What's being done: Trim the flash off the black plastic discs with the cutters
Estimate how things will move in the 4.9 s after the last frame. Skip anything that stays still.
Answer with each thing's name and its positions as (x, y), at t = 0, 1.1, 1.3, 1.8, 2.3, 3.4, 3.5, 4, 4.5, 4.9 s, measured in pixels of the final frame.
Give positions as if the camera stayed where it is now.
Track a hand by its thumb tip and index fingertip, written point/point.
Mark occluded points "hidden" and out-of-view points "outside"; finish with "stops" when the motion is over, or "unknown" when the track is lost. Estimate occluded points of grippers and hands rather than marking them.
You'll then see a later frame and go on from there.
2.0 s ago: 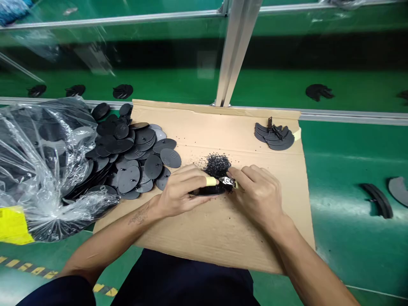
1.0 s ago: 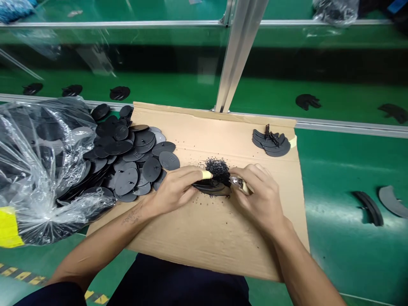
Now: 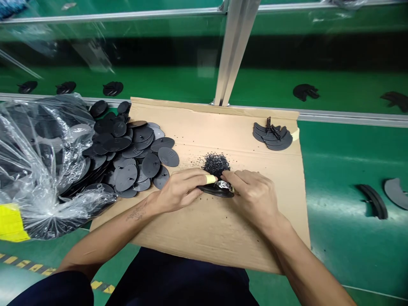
yellow-handled cutters: (226, 185) (241, 185) (245, 180) (247, 181) (254, 165) (240, 172) (237, 174) (238, 177) (259, 171) (252, 159)
black plastic disc assembly: (215, 190) (212, 176) (215, 175) (220, 180) (176, 65) (150, 92) stops
curved black plastic piece: (305, 92) (305, 92) (305, 92) (305, 92) (305, 92) (305, 92) (305, 92) (284, 101) (221, 180) (219, 161)
left hand: (201, 182)/(217, 180) (210, 180)/(212, 170) (191, 156)/(210, 171) (213, 168)/(221, 176) (175, 58)/(174, 68) (217, 120)/(214, 122) (255, 127)/(241, 131) (300, 94)/(296, 93) (224, 173)/(226, 170) (163, 138)/(163, 135)
right hand: (232, 174)/(224, 180) (223, 179)/(222, 180) (221, 175)/(237, 186) (219, 179)/(226, 176) (246, 162)/(247, 155) (247, 174)/(241, 169) (249, 175)/(241, 171) (252, 174)/(244, 178) (230, 169)/(231, 161) (224, 155)/(236, 157)

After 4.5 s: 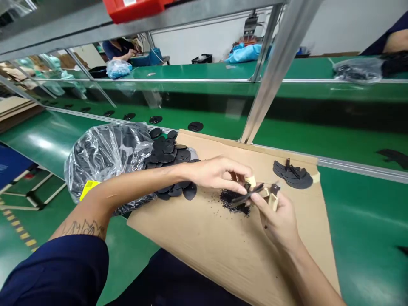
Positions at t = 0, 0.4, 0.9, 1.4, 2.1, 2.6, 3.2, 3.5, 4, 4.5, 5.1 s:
yellow-handled cutters: (273, 197) (268, 189) (264, 196) (258, 202) (253, 202) (250, 211) (246, 211) (249, 215) (249, 214) (243, 206) (245, 203)
curved black plastic piece: (244, 197) (241, 186) (242, 200) (235, 199) (232, 201) (228, 198) (228, 200) (228, 202) (228, 201) (226, 199) (228, 197)
black plastic disc: (197, 165) (198, 164) (233, 190) (229, 199) (227, 202) (223, 201) stops
left hand: (248, 189)/(248, 189) (195, 162)/(195, 160) (224, 183)/(236, 189) (228, 192)/(233, 181) (227, 198)/(232, 190) (232, 203)/(233, 194) (232, 202)/(232, 197) (234, 206)/(235, 194) (232, 203)/(233, 197) stops
right hand: (251, 190)/(251, 187) (246, 181)/(255, 186) (246, 191)/(249, 196) (239, 195)/(243, 198) (236, 197)/(241, 202) (235, 205)/(232, 200) (235, 205)/(230, 201) (235, 207)/(232, 203) (236, 206)/(232, 201) (241, 202)/(234, 194) (246, 197)/(240, 198)

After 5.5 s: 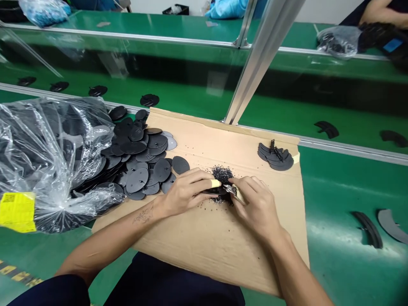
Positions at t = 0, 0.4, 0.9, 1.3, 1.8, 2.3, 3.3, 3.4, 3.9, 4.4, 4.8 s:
yellow-handled cutters: (232, 190) (228, 206) (235, 198) (232, 199) (233, 198) (244, 192) (251, 188) (248, 189) (235, 191) (233, 189) (237, 191)
curved black plastic piece: (217, 192) (218, 195) (223, 199) (222, 200) (224, 202) (222, 181) (216, 146) (207, 117) (198, 107) (193, 111) (193, 111)
black plastic disc: (211, 191) (213, 196) (216, 196) (215, 198) (217, 199) (206, 179) (210, 144) (201, 116) (194, 106) (190, 110) (190, 110)
black plastic disc: (180, 165) (180, 165) (180, 165) (180, 165) (180, 165) (180, 165) (180, 165) (180, 165) (180, 165) (180, 165) (191, 165)
left hand: (216, 192)/(220, 187) (208, 185)/(218, 184) (210, 195)/(220, 190) (214, 198)/(219, 190) (215, 198)/(221, 192) (213, 180)/(211, 177) (205, 137)/(209, 141) (197, 111)/(203, 115) (195, 105)/(192, 101) (190, 117)/(188, 121) (195, 169)/(195, 170)
right hand: (231, 189)/(224, 181) (227, 194)/(222, 196) (234, 191)/(226, 186) (231, 189)/(227, 183) (237, 191)/(226, 185) (223, 192)/(229, 182) (242, 182)/(241, 184) (244, 182)/(242, 183) (238, 188)/(232, 184) (235, 187)/(230, 182) (233, 188)/(228, 180)

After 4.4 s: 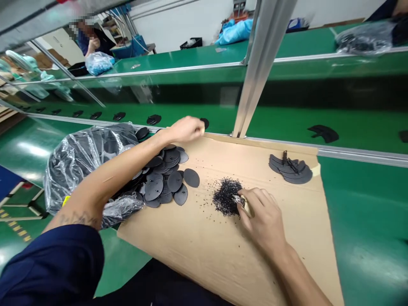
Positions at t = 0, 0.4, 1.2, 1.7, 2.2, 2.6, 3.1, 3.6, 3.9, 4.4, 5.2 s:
yellow-handled cutters: (241, 201) (244, 203) (262, 209) (223, 215) (236, 212) (266, 208) (252, 201) (250, 205) (247, 206) (247, 216) (242, 223)
black plastic disc: (191, 178) (202, 178) (257, 198) (224, 209) (236, 205) (243, 200) (222, 200) (217, 197) (216, 200) (217, 202) (210, 210)
curved black plastic piece: (323, 133) (323, 133) (323, 133) (323, 133) (296, 133) (249, 187) (233, 199) (230, 202) (228, 203) (228, 205) (222, 213)
left hand: (200, 133)/(199, 136) (204, 180)/(204, 181) (260, 195)/(252, 191) (301, 144)/(311, 143) (291, 127)/(289, 128) (231, 180)/(236, 185) (226, 194)/(227, 195) (221, 194)/(220, 195) (220, 196)/(221, 195) (224, 206)/(225, 198) (223, 215)/(226, 207)
right hand: (243, 199)/(237, 194) (240, 200)/(235, 192) (255, 200)/(249, 201) (231, 210)/(227, 212) (241, 208)/(232, 206) (244, 198)/(253, 203) (232, 198)/(237, 196) (228, 199)/(235, 201) (227, 199)/(233, 201) (230, 207)/(230, 207) (228, 214)/(222, 211)

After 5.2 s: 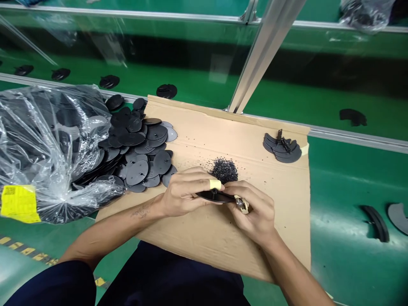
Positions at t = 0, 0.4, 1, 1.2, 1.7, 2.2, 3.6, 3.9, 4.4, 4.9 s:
yellow-handled cutters: (242, 204) (243, 201) (232, 192) (231, 191) (231, 189) (234, 199) (239, 187) (239, 181) (252, 188) (252, 189)
black plastic disc: (210, 196) (211, 191) (214, 192) (213, 192) (213, 196) (216, 189) (221, 195) (221, 183) (217, 183) (216, 189)
curved black plastic piece: (221, 196) (221, 192) (221, 193) (219, 193) (221, 195) (223, 190) (231, 195) (230, 184) (231, 179) (231, 181)
left hand: (222, 198)/(226, 190) (223, 195)/(229, 181) (223, 200)/(227, 190) (223, 201)/(228, 190) (222, 194)/(225, 189) (214, 185)/(219, 183) (213, 192)/(227, 188) (215, 184)/(221, 180) (226, 183)/(219, 183) (224, 179)/(220, 188)
right hand: (225, 196)/(221, 193) (224, 194)/(223, 192) (230, 188)/(222, 180) (231, 186)/(224, 180) (238, 182)/(230, 182) (234, 187)/(226, 187) (242, 181)/(234, 182) (243, 179)/(234, 175) (232, 182)/(234, 183) (233, 182)/(237, 188)

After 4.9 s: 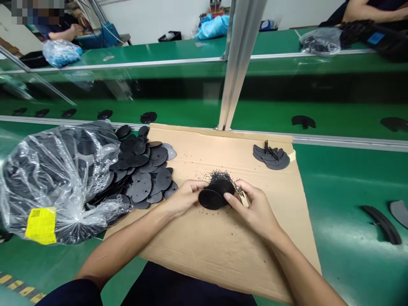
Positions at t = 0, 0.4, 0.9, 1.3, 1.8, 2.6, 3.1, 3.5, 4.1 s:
yellow-handled cutters: (242, 196) (250, 192) (229, 199) (233, 194) (235, 190) (262, 191) (259, 193) (263, 192) (249, 203)
black plastic disc: (210, 198) (201, 135) (196, 121) (189, 122) stops
curved black plastic piece: (223, 190) (207, 135) (200, 120) (193, 121) stops
black plastic disc: hidden hidden hidden hidden (157, 141) (244, 198) (241, 194) (246, 190) (225, 197)
curved black plastic piece: (303, 122) (303, 122) (303, 122) (303, 122) (303, 122) (303, 122) (303, 122) (300, 128) (236, 189)
left hand: (216, 188)/(216, 199) (197, 129)/(194, 135) (196, 122)/(194, 117) (177, 129)/(174, 129) (157, 140)/(156, 143) (244, 213)/(248, 212) (286, 130)/(295, 132) (292, 122)/(295, 126) (231, 197)/(221, 191)
right hand: (225, 191)/(230, 197) (236, 183)/(236, 185) (235, 197)/(229, 195) (231, 193)/(230, 184) (239, 187)/(226, 178) (246, 189)/(239, 178) (245, 190)/(247, 185) (253, 187)/(252, 187) (232, 194)/(229, 191)

